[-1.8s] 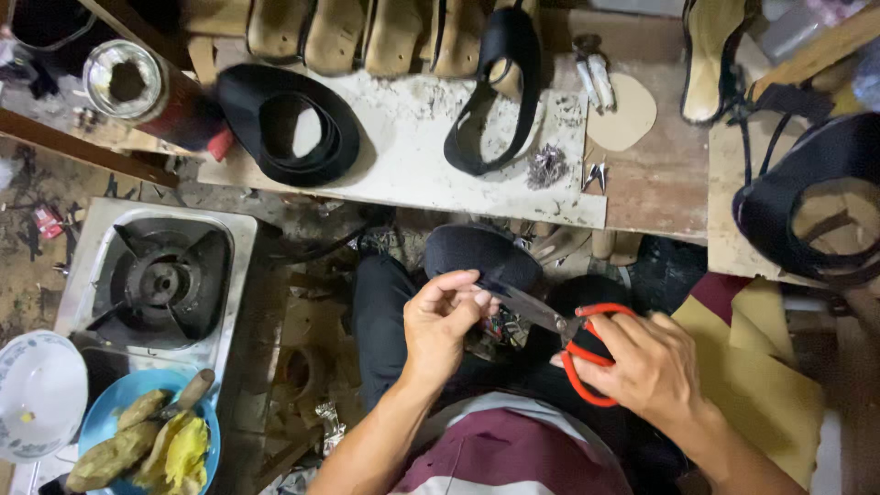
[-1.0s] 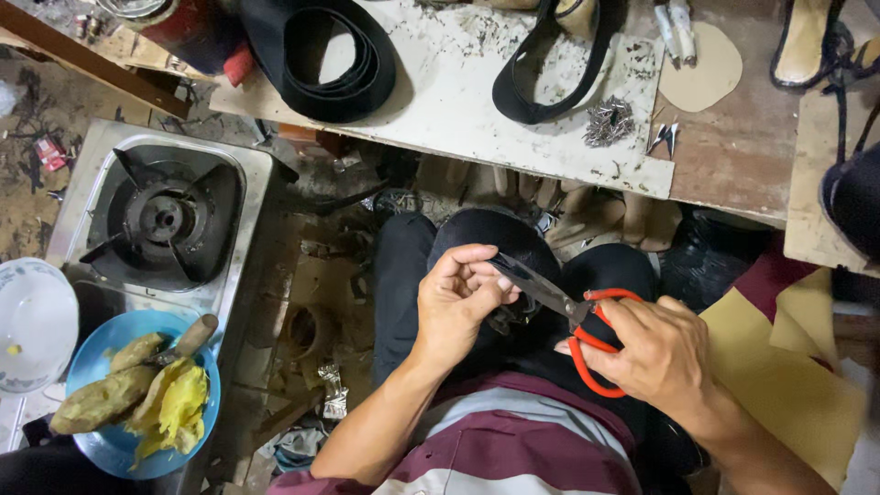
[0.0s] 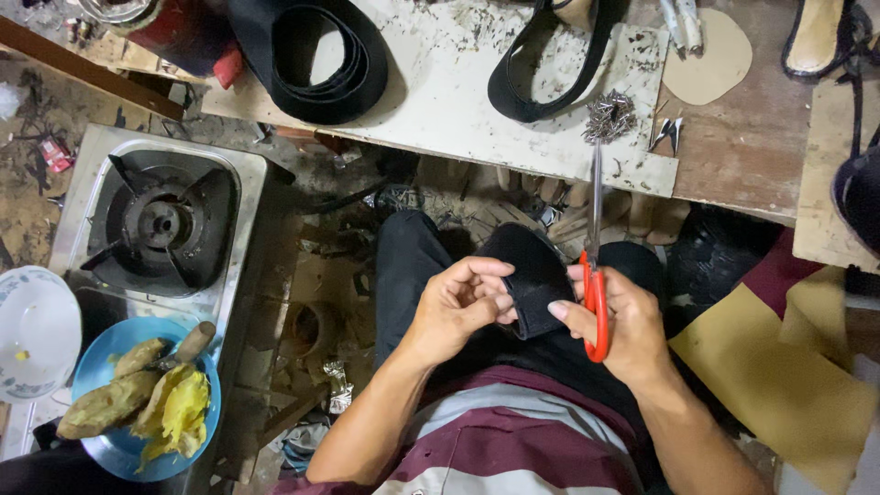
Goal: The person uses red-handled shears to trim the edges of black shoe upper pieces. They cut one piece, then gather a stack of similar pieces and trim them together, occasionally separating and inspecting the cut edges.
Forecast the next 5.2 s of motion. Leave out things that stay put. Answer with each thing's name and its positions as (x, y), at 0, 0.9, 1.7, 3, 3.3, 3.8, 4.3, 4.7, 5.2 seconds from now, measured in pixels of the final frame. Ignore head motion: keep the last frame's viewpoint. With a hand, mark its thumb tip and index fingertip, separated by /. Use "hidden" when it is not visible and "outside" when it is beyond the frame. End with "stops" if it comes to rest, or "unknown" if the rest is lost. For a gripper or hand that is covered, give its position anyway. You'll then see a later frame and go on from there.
red-handled shears: (593, 261) (560, 270) (550, 321) (559, 324) (559, 320) (553, 319) (549, 317) stops
black shoe upper: (528, 282) (439, 337) (438, 317) (454, 334) (449, 329) (444, 331) (439, 334) (440, 334) (444, 344)
left hand: (500, 302)/(505, 274) (475, 274)/(487, 263) (478, 286)/(450, 233) (485, 302)/(460, 248) (472, 286)/(463, 245) (469, 286)/(456, 246) (467, 288)/(451, 248) (467, 284)/(450, 246) (479, 297)/(463, 259)
right hand: (559, 310)/(571, 277) (549, 312)/(545, 292) (544, 369)/(563, 318) (550, 361)/(577, 314) (555, 362)/(575, 331) (545, 357)/(570, 320) (542, 354)/(570, 315) (539, 351)/(564, 309) (540, 353)/(563, 316)

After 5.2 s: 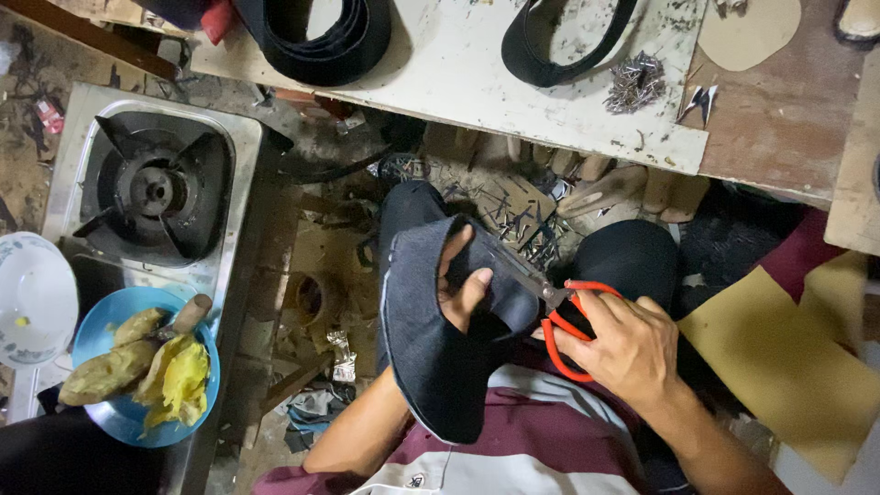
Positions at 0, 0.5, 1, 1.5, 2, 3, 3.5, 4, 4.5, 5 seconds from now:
red-handled shears: (554, 297) (556, 297) (555, 294) (552, 294) (559, 296) (559, 297) (582, 285) (634, 253) (620, 218) (577, 266)
black shoe upper: (445, 325) (449, 323) (450, 320) (446, 323) (427, 310) (453, 318) (421, 302) (501, 332) (552, 342) (521, 337)
left hand: (483, 277)/(468, 236) (487, 273)/(468, 238) (493, 285)/(488, 258) (493, 286)/(488, 263) (494, 289)/(458, 231) (502, 290)/(477, 251) (490, 277)/(450, 222) (456, 286)/(476, 274) (504, 287)/(511, 287) (516, 284)/(516, 265)
right hand: (546, 337)/(571, 300) (550, 335)/(578, 291) (551, 328)/(577, 287) (551, 328)/(574, 290) (551, 335)/(576, 304) (556, 331)/(582, 304) (562, 320)/(574, 294) (606, 316)/(598, 281) (601, 269)/(584, 254) (546, 311)/(562, 281)

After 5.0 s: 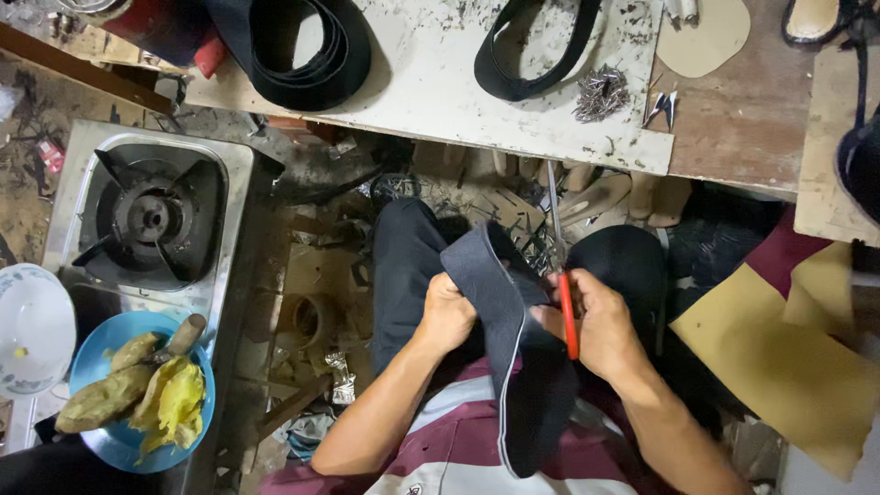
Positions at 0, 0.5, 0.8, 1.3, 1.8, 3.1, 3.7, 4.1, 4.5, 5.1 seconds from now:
red-handled shears: (561, 268) (570, 301) (581, 312) (590, 304) (589, 301) (604, 299) (604, 311) (605, 305) (569, 308) (547, 310)
black shoe upper: (512, 341) (423, 309) (456, 303) (428, 292) (420, 312) (428, 279) (441, 274) (444, 274) (490, 296) (492, 287)
left hand: (503, 289)/(502, 271) (470, 284)/(448, 222) (473, 290)/(461, 225) (463, 287)/(456, 205) (472, 284)/(473, 237) (482, 276)/(474, 222) (478, 296)/(479, 218) (477, 292)/(481, 218) (490, 279)/(464, 218) (499, 297)/(475, 225)
right hand: (534, 314)/(548, 284) (564, 350)/(585, 300) (579, 363)/(604, 304) (590, 356)/(608, 293) (594, 353)/(612, 291) (615, 343)/(628, 283) (617, 355)/(624, 293) (617, 339)/(624, 283) (566, 346)/(586, 300) (560, 346)/(558, 304)

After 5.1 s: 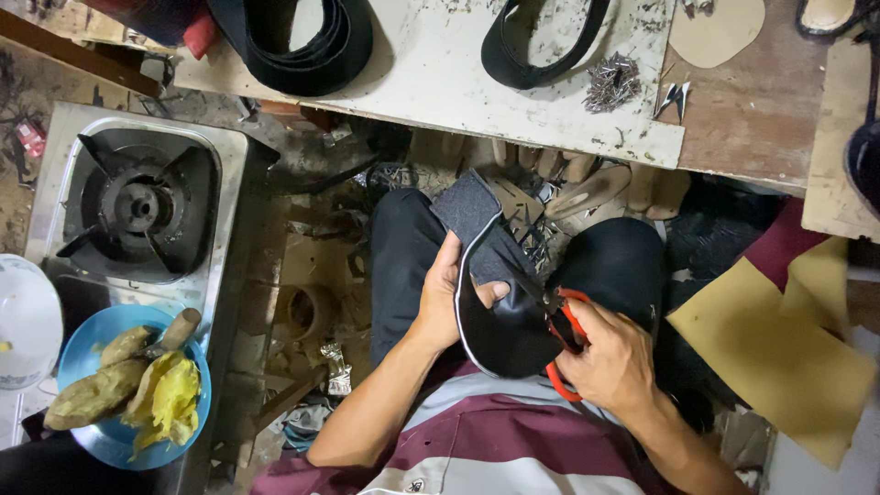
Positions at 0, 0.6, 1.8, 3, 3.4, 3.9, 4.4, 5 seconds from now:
red-handled shears: (553, 305) (549, 307) (570, 320) (556, 312) (562, 316) (577, 256) (654, 229) (664, 245)
black shoe upper: (498, 282) (496, 296) (492, 315) (487, 332) (475, 304) (474, 346) (441, 351) (562, 279)
left hand: (504, 292)/(480, 218) (505, 294)/(490, 222) (480, 277)/(459, 227) (487, 304)/(480, 241) (475, 294)/(467, 230) (511, 327)/(509, 267) (505, 332)/(514, 290) (478, 297)/(497, 269)
right hand: (565, 342)/(564, 299) (552, 334)/(558, 306) (561, 361)/(585, 317) (556, 345)/(568, 307) (559, 349)/(572, 315) (545, 303)/(556, 267) (641, 225)/(660, 220) (597, 282)/(626, 279)

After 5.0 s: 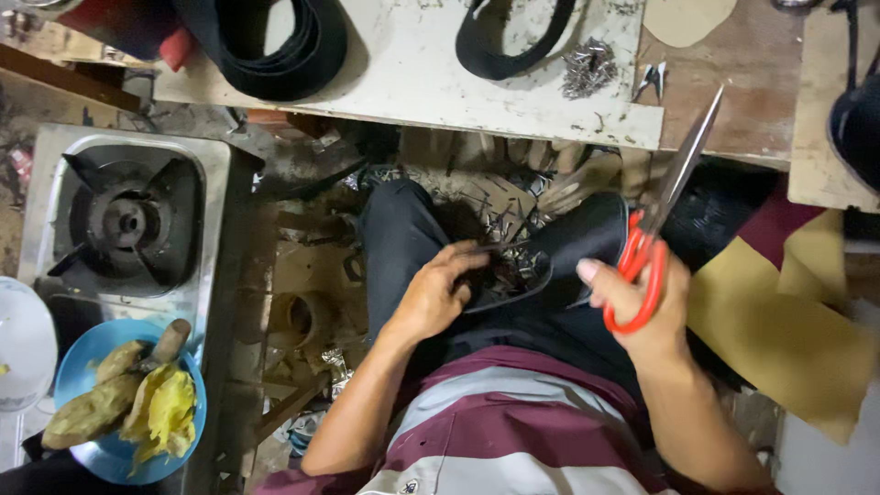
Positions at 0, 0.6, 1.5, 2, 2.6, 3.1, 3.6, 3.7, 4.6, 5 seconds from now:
red-handled shears: (649, 227) (647, 174) (579, 262) (550, 272) (549, 270) (549, 268) (551, 273) (552, 276) (556, 294) (684, 100)
black shoe upper: (550, 268) (537, 272) (255, 52) outside hidden hidden hidden hidden hidden hidden
black shoe upper: (517, 14) (517, 14) (517, 14) (517, 14) (517, 14) outside (439, 12) (417, 52) (414, 21) (414, 21)
stack of black shoe uppers: (267, 32) (267, 32) (267, 32) outside (254, 9) stops
left hand: (468, 292)/(486, 263) (465, 309)/(472, 322) (324, 112)/(308, 72) (315, 81)/(293, 38) (338, 75)/(284, 13) (485, 76)/(492, 54) (442, 191)/(434, 172) (437, 206)/(435, 184) (301, 115)/(264, 88) (385, 210)/(385, 192)
right hand: (585, 269)/(614, 264) (592, 213)/(615, 196) (547, 281)/(559, 272) (527, 294)/(538, 289) (523, 289)/(536, 281) (526, 290)/(540, 286) (526, 292)/(543, 289) (528, 297)/(544, 289) (535, 292)/(550, 281) (656, 124)/(690, 130)

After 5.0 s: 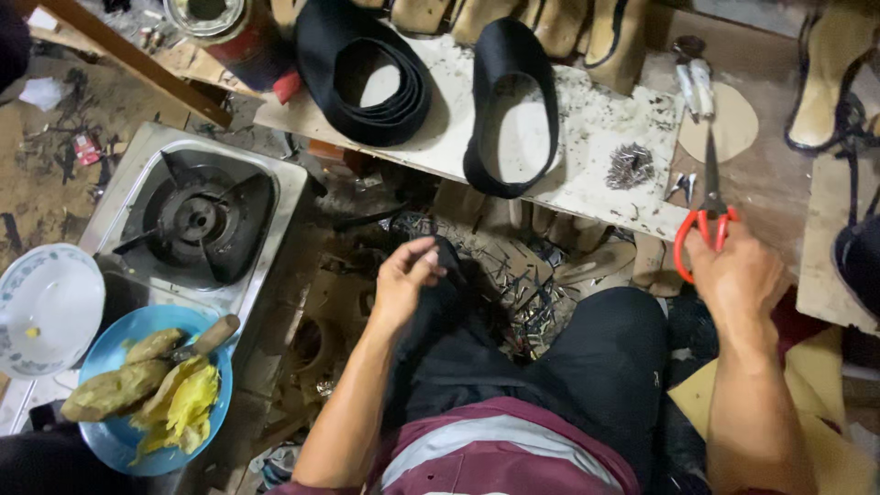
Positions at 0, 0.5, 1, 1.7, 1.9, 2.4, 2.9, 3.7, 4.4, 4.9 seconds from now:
red-handled shears: (711, 206) (701, 190) stops
stack of black shoe uppers: (363, 71) (363, 71) (359, 76) (422, 247) (430, 250) (428, 252) (425, 252) (328, 258) (354, 230) (367, 218)
smaller bunch of black shoe uppers: hidden hidden hidden hidden hidden hidden hidden (530, 219) (767, 224) outside
left hand: (435, 251)/(435, 235) (385, 288)/(391, 274) (372, 281)/(377, 260) (448, 288)/(467, 253) (462, 293)/(479, 264) (438, 295)/(453, 280) (438, 301)/(443, 278) (325, 281)/(335, 244) (355, 255)/(360, 220) (372, 239)/(379, 209)
right hand: (685, 222)/(713, 232) (557, 178)/(578, 148) (387, 148)/(367, 102) (508, 296)/(510, 279) (512, 305)/(515, 292) (517, 308)/(520, 297) (514, 307)/(517, 296) (647, 280)/(631, 280) (871, 370)/(863, 346) outside

